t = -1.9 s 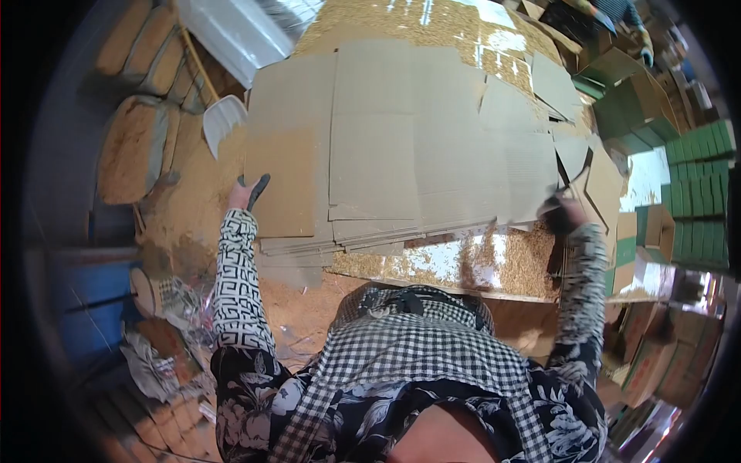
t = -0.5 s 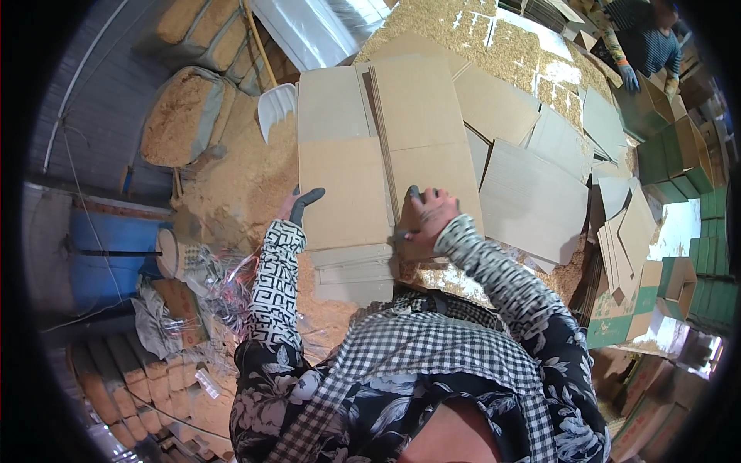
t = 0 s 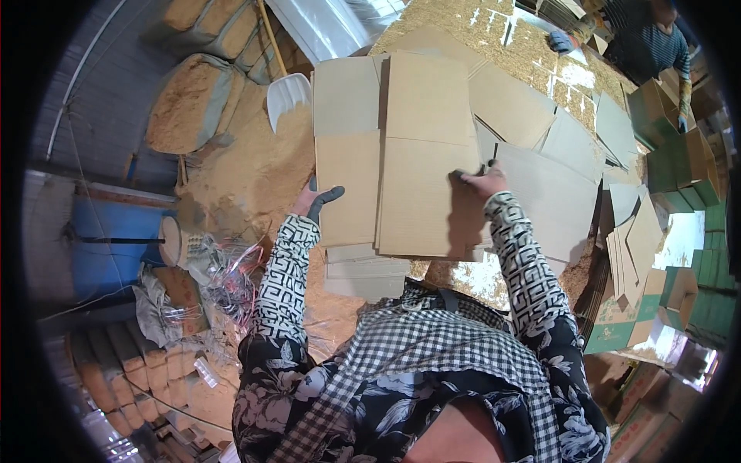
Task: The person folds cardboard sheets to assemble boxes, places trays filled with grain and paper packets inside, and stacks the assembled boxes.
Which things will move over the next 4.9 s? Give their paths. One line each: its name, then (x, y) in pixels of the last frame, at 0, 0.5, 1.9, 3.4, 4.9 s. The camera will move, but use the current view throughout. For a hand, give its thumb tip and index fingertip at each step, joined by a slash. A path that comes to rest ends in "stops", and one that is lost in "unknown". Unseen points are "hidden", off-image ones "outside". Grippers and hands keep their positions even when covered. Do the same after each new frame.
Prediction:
bundle of grey and tan cardboard sheets: (347, 171) (347, 166) (386, 187) (326, 165) (470, 167)
stack of long brown creased cardboard: (428, 150) (424, 147) (420, 108) (515, 130) (515, 130)
grey ribbed cardboard sheet: hidden hidden hidden (446, 227) (487, 228)
left hand: (338, 185)/(338, 170) (350, 181)/(338, 157) (406, 134)/(390, 114) (293, 151)/(302, 141) (447, 148)/(442, 146)
right hand: (463, 176)/(489, 164) (456, 163)/(464, 158) (436, 179)/(434, 148) (485, 232)/(496, 198) (521, 206)/(520, 187)

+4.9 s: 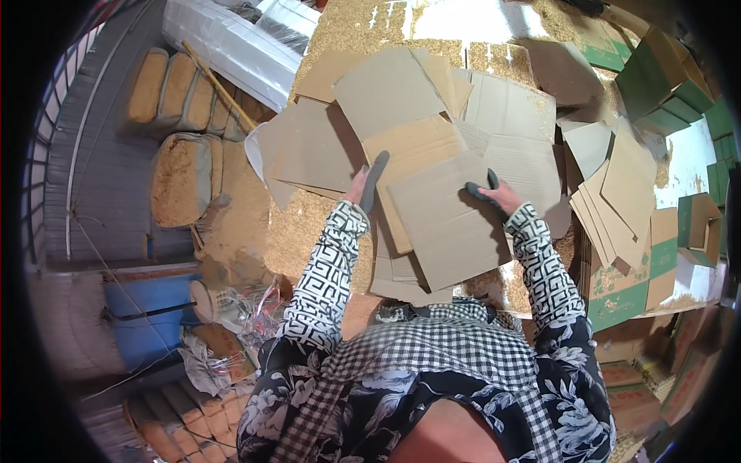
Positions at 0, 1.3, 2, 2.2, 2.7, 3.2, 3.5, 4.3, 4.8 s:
bundle of grey and tan cardboard sheets: (411, 168) (280, 260) (262, 334) (264, 355) (299, 383) (295, 362) (272, 353) stops
grey ribbed cardboard sheet: (449, 220) (327, 257) (285, 307) (285, 327) (322, 356) (310, 334) (283, 329) hidden hidden
left hand: (380, 159)/(382, 157) (281, 270)/(285, 261) (276, 333)/(277, 325) (279, 350)/(279, 345) (323, 380)/(324, 374) (315, 364)/(319, 359) (284, 356)/(286, 353) (318, 356)/(322, 353) (289, 290)/(275, 282)
right hand: (475, 188)/(474, 168) (521, 214)/(535, 208) (428, 200)/(437, 178) (426, 187)/(434, 162) (368, 191)/(379, 170) (385, 185)/(393, 164) (401, 173)/(404, 154) (390, 229)/(380, 210) (362, 270)/(362, 238)

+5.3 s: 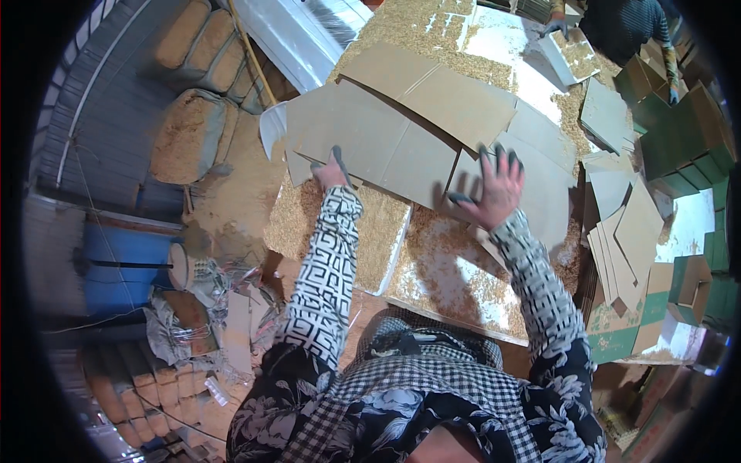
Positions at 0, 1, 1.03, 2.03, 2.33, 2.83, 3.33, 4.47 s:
large creased cardboard sheets: (370, 141) (340, 154) (333, 158) (278, 221) (253, 213) (254, 210) (323, 202) (379, 191)
left hand: (338, 144)/(329, 151) (243, 208)/(255, 197) (234, 209)/(248, 197) (208, 275)/(212, 265) (225, 278)/(225, 264) (280, 279)/(268, 261) (295, 285)/(299, 269) (309, 245)/(311, 235)
right hand: (462, 196)/(486, 147) (537, 178)/(553, 157) (536, 187)/(553, 167) (430, 214)/(430, 216) (393, 216)/(401, 170) (337, 205)/(336, 176) (450, 201)/(438, 198) (483, 202)/(490, 216)

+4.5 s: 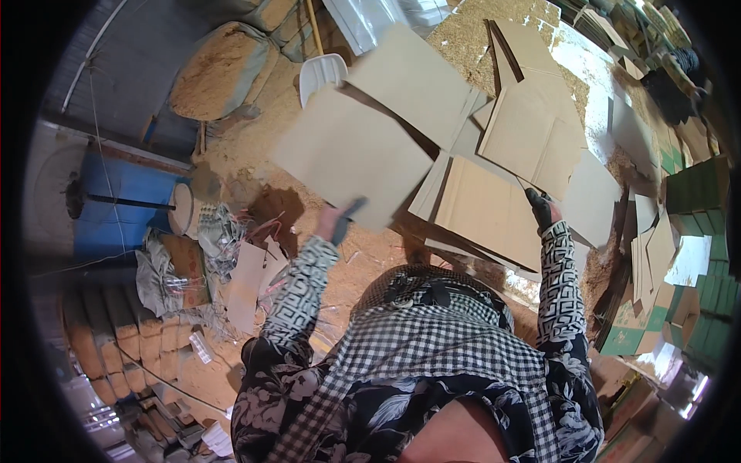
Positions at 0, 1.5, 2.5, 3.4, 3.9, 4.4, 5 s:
large creased cardboard sheets: (440, 156) (513, 176) (479, 199) (501, 196) (498, 191) (430, 157) (382, 206)
left hand: (355, 200)/(356, 190) (391, 128)/(387, 129) (459, 168)/(447, 159) (374, 131)/(405, 126) (454, 180)/(455, 154) (401, 163)/(400, 152) (330, 244)/(329, 235)
right hand: (529, 190)/(531, 204) (608, 249)/(603, 248) (545, 198)/(543, 197) (590, 215)/(583, 210) (568, 197)/(556, 188) (608, 210)/(616, 200) (457, 218)/(456, 208)

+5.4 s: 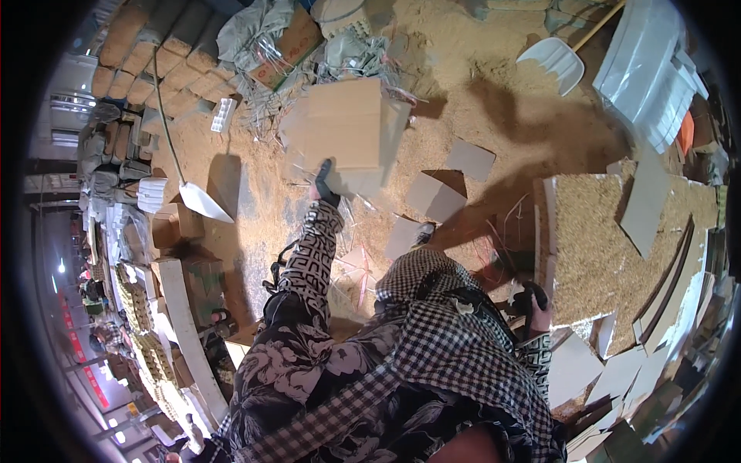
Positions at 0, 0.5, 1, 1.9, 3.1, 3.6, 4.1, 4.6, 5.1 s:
large creased cardboard sheets: (345, 130) (352, 115) (352, 115) (352, 115) (352, 115) (352, 115) (352, 115) hidden hidden
folded grey cardboard piece: (435, 194) (435, 194) (435, 194) (478, 186) (491, 250) (481, 195) (386, 147) (346, 101) hidden
small grey cardboard piece: (404, 237) (404, 237) (404, 237) (412, 266) (433, 226) (389, 144) hidden hidden hidden
left hand: (324, 162)/(329, 158) (391, 214)/(391, 222) (406, 268)/(399, 269) (401, 274)/(395, 277) (407, 242)/(410, 234) (373, 152)/(360, 143) (358, 141)/(363, 132) (337, 128)/(340, 132) (443, 215)/(449, 207)
right hand: (531, 290)/(527, 282) (499, 304)/(500, 295) (469, 259)/(482, 239) (500, 193)/(506, 184) (449, 260)/(450, 246) (520, 216)/(525, 204) (449, 136)/(460, 121) (441, 216)/(448, 209) (497, 334)/(517, 335)

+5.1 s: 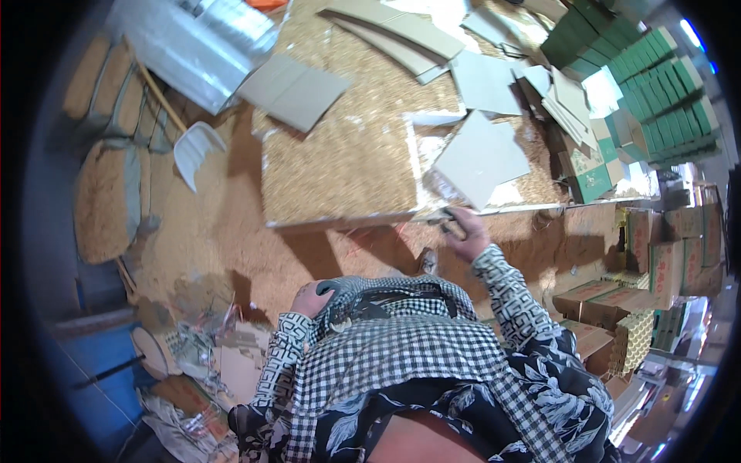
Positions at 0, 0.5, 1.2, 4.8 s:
fanned pile of cardboard dividers: (567, 106) (567, 106) (566, 84) (562, 98)
left hand: (332, 292)/(326, 284) (438, 175)/(418, 156) (489, 117)/(473, 97) (338, 299)/(345, 294)
right hand: (446, 232)/(447, 210) (566, 169)/(593, 154) (564, 118)/(568, 105) (515, 226)/(507, 216)

